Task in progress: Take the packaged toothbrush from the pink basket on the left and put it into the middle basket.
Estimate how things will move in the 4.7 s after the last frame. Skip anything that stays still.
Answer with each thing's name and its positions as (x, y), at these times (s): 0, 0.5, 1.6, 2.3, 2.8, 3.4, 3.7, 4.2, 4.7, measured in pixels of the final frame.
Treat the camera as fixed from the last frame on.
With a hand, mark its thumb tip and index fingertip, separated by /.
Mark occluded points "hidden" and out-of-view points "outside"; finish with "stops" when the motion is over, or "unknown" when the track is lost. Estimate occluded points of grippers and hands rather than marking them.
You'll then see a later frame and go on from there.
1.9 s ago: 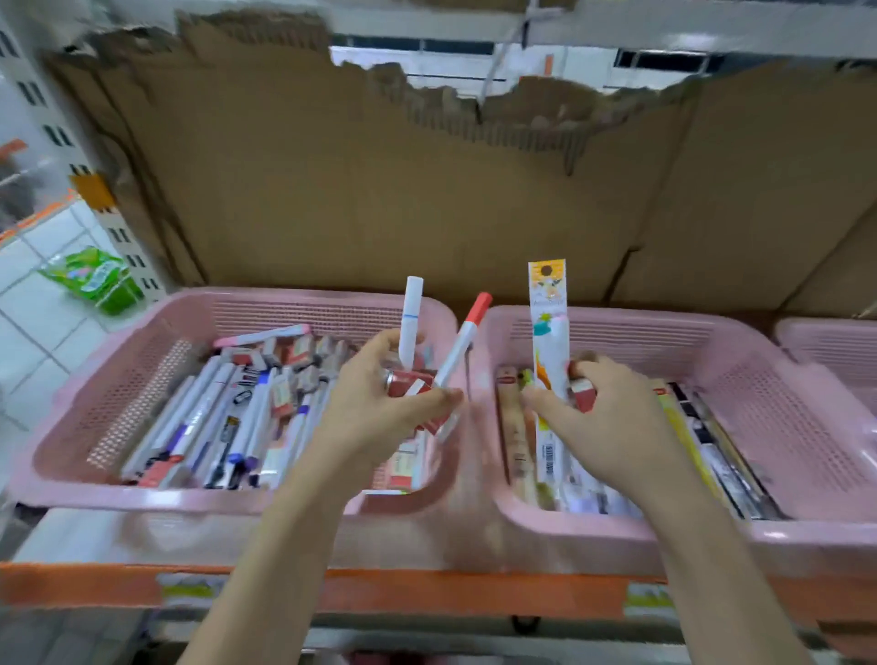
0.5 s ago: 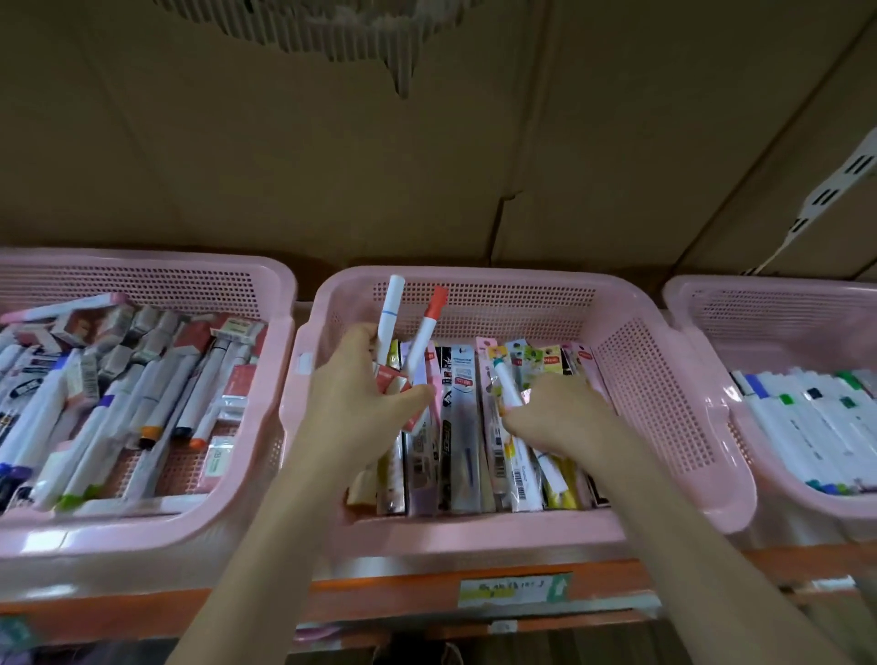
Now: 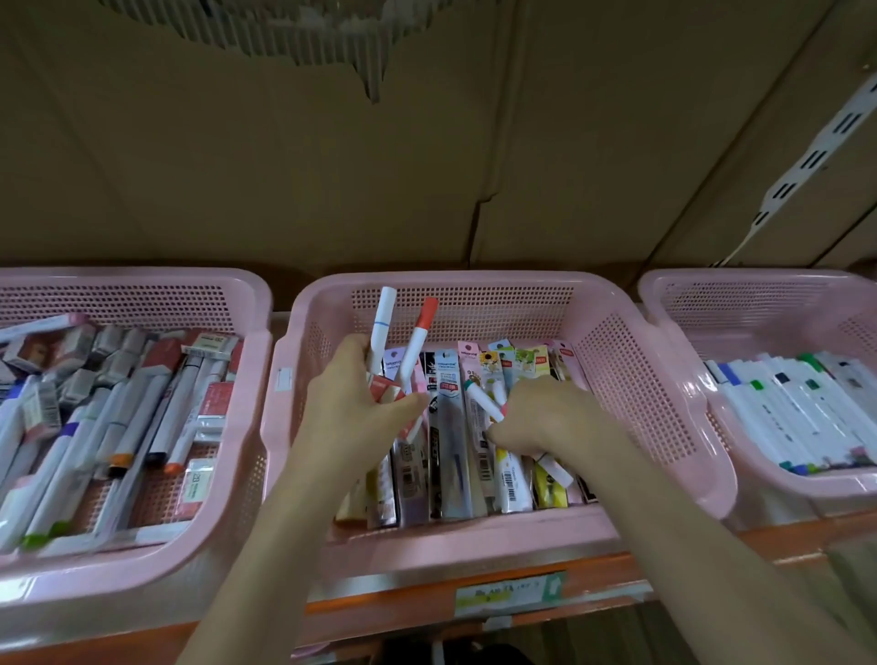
white marker with blue band: (380, 343) (486, 303) (807, 340) (822, 327) (853, 335) (855, 343) (876, 345) outside (869, 411)
white marker with red cap: (412, 352) (519, 311) (823, 344) (835, 331) (865, 344) (858, 393) (868, 402) stops
white marker with teal cap: (515, 431) (614, 337) (822, 408) (854, 382) (855, 397) (839, 400) stops
bunch of red-sleeved erasers: (385, 389) (494, 355) (816, 384) (829, 365) (865, 378) (865, 381) outside (804, 371) (807, 365)
red-sleeved eraser: hidden (643, 326) hidden (872, 369) outside (858, 352) outside outside (850, 347)
left hand: (426, 388)/(394, 350) (539, 348)/(502, 320) (849, 370)/(814, 333) (862, 352)/(827, 324) outside/(862, 339) outside/(866, 340) outside (828, 371)/(809, 338) (833, 353)/(815, 329)
right hand: (499, 428)/(517, 427) (584, 325)/(624, 352) (819, 393)/(856, 404) (854, 363)/(848, 365) (873, 338)/(859, 356) (846, 354)/(861, 369) outside outside (850, 348)/(841, 346)

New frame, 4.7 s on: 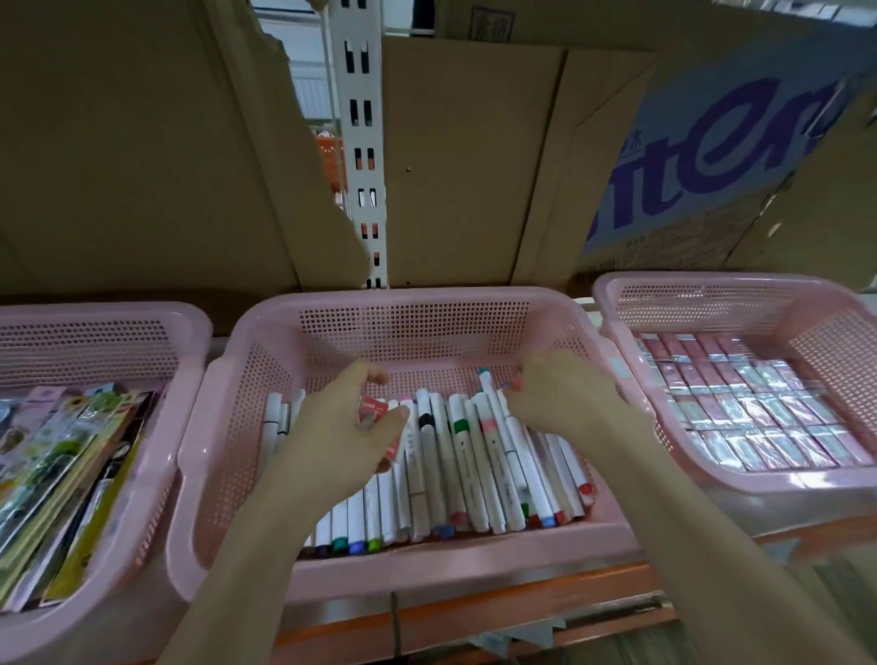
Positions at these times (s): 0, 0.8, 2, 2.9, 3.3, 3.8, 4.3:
bunch of red-sleeved erasers: (375, 411) (574, 360) (684, 367) (678, 367) (720, 399) (734, 396) (730, 393)
red-sleeved eraser: (517, 380) (670, 314) (783, 373) (786, 379) (786, 386) (775, 386) (757, 345)
left hand: (409, 395)/(400, 365) (601, 329)/(589, 335) (706, 398)/(693, 354) (671, 394)/(696, 360) (738, 438)/(708, 377) (765, 420)/(725, 389) (762, 415)/(718, 378)
right hand: (510, 381)/(513, 378) (640, 290)/(643, 311) (766, 360)/(770, 356) (776, 395)/(761, 361) (781, 406)/(794, 389) (780, 399)/(765, 372) (771, 355)/(738, 323)

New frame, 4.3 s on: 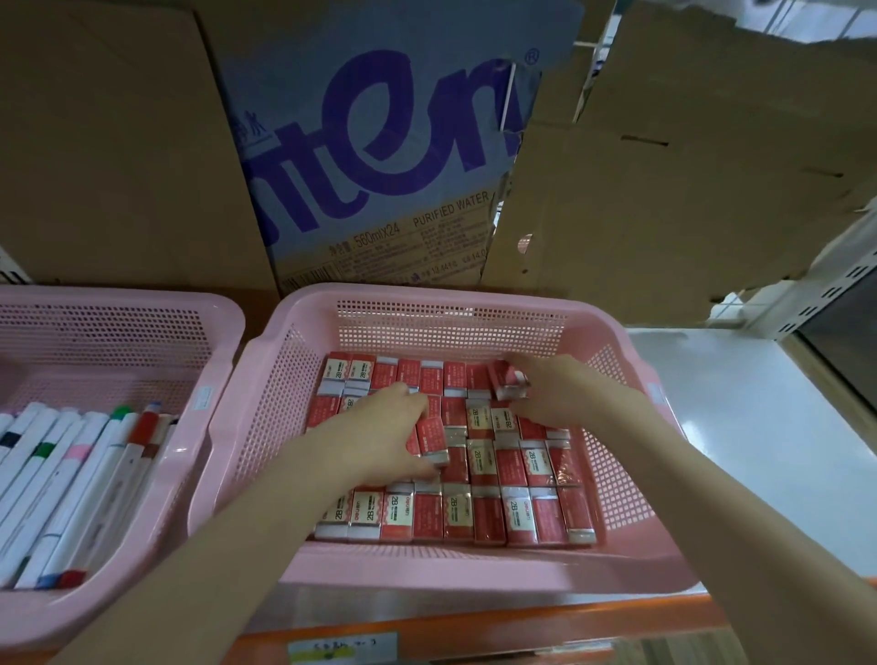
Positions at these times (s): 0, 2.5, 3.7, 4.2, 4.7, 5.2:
bunch of red-sleeved erasers: (429, 436) (359, 405) hidden hidden hidden hidden
left hand: (446, 468)/(433, 417) (368, 367)/(375, 359) outside outside outside outside
right hand: (514, 393)/(500, 352) (441, 444)/(440, 444) outside outside outside outside

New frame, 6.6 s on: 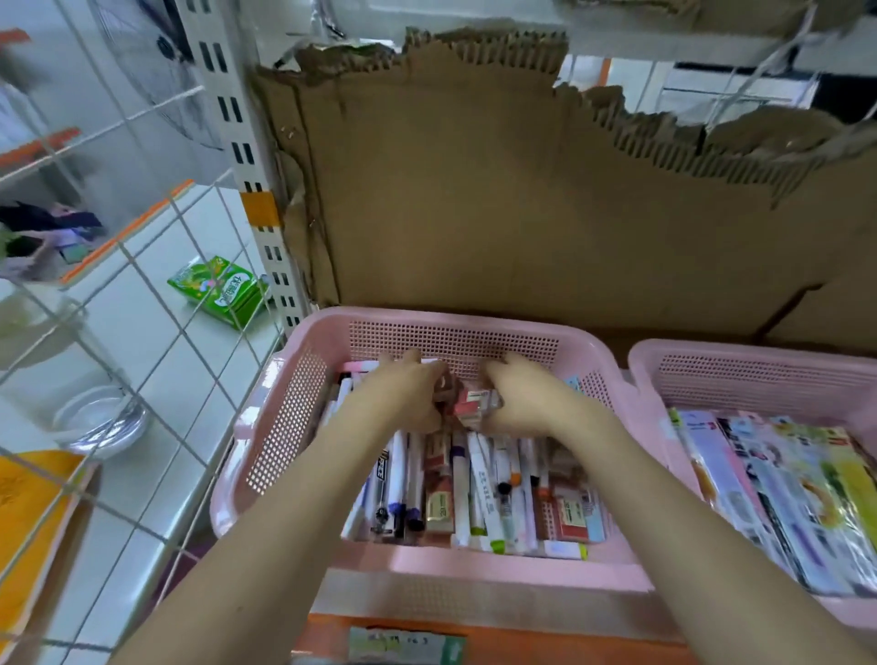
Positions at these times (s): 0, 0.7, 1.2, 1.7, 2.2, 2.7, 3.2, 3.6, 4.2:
handful of red and white erasers: (473, 406) (503, 419) (506, 408) (508, 441) (548, 438) (523, 461) hidden hidden hidden
left hand: (435, 414)/(438, 378) (471, 380)/(417, 358) (456, 401)/(425, 377) (405, 389)/(405, 399) (405, 441)/(399, 443) (421, 442)/(406, 430) (383, 429)/(366, 398) (391, 427)/(377, 400) (392, 435)/(383, 408)
right hand: (471, 418)/(477, 377) (488, 444)/(490, 402) (488, 418)/(500, 385) (477, 458)/(486, 418) (517, 443)/(522, 427) (507, 494)/(501, 442) (417, 448)/(467, 389) (459, 451)/(488, 458) (468, 442)/(490, 455)

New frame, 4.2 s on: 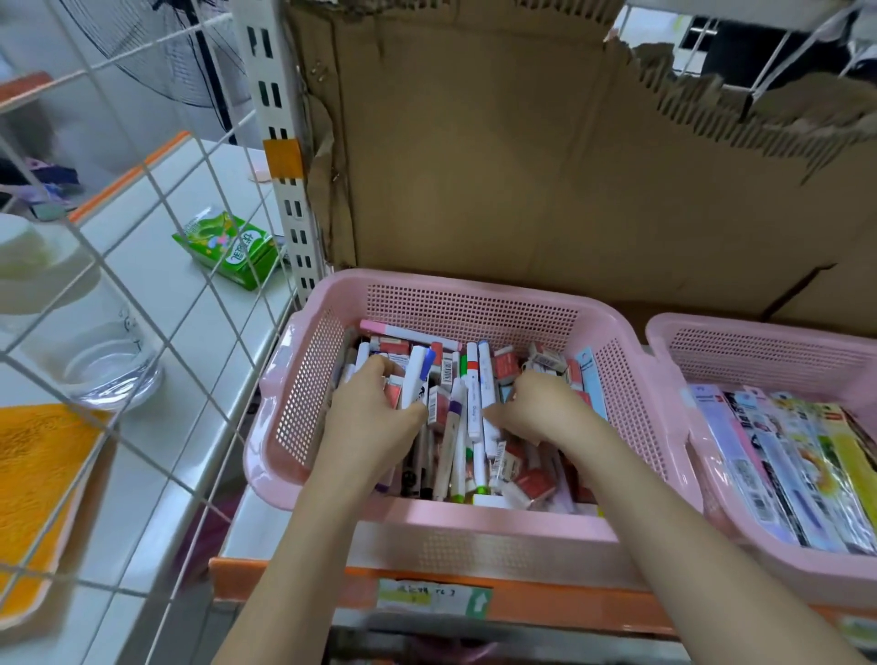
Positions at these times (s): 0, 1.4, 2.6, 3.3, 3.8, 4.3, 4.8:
white marker with dark blue cap: (422, 381) (610, 389) outside outside outside outside outside
white marker with purple end: (410, 388) (620, 400) outside outside outside outside outside
pair of white markers with light blue ends: hidden (768, 375) outside outside outside outside outside
red and white eraser: (393, 392) (602, 399) outside outside outside outside outside
handful of red and white erasers: hidden (774, 406) outside outside outside hidden hidden
left hand: (419, 397)/(411, 370) (638, 389)/(620, 392) outside outside outside outside outside
right hand: (489, 408)/(512, 420) (755, 359)/(754, 394) outside outside outside outside outside

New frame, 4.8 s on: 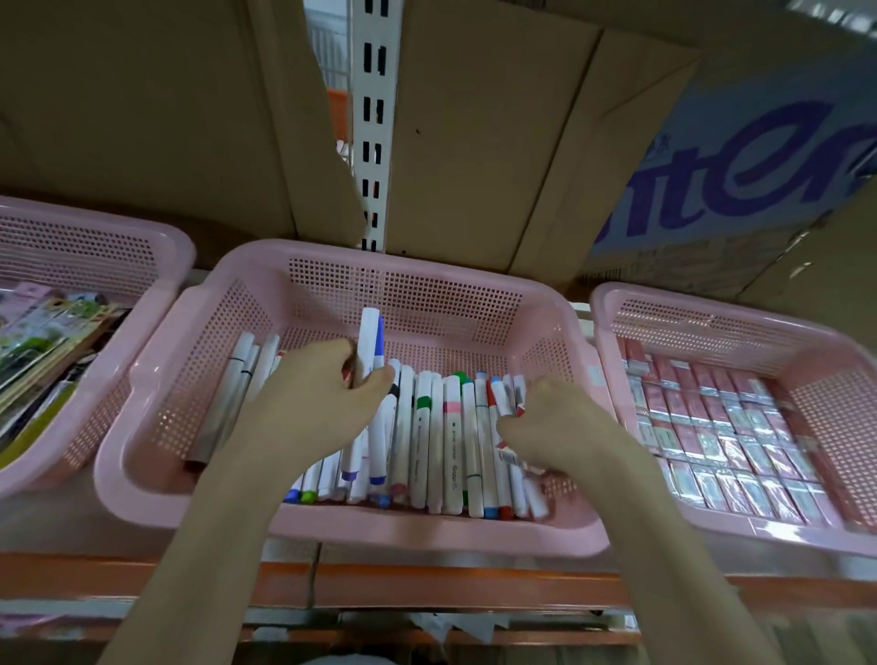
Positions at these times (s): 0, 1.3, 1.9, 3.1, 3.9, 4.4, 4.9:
white marker with dark blue cap: (378, 370) (542, 464) (542, 464) (542, 464) hidden hidden hidden
white marker with purple end: (364, 373) (425, 378) (418, 398) hidden hidden hidden hidden
red and white eraser: (349, 370) hidden hidden (612, 364) (676, 370) (671, 366) (685, 364)
handful of red and white erasers: hidden hidden hidden (799, 389) (804, 392) (732, 376) (738, 383)
left hand: (389, 357)/(348, 385) (451, 365)/(405, 400) (446, 385)/(396, 417) (699, 373)/(637, 361) (710, 400)/(674, 325) (684, 379)/(669, 345) (706, 379)/(687, 337)
right hand: (507, 418)/(526, 424) (520, 375)/(541, 387) (517, 402)/(514, 400) (763, 354)/(746, 361) (793, 391)/(781, 391) (735, 383)/(724, 373) (738, 392)/(738, 373)

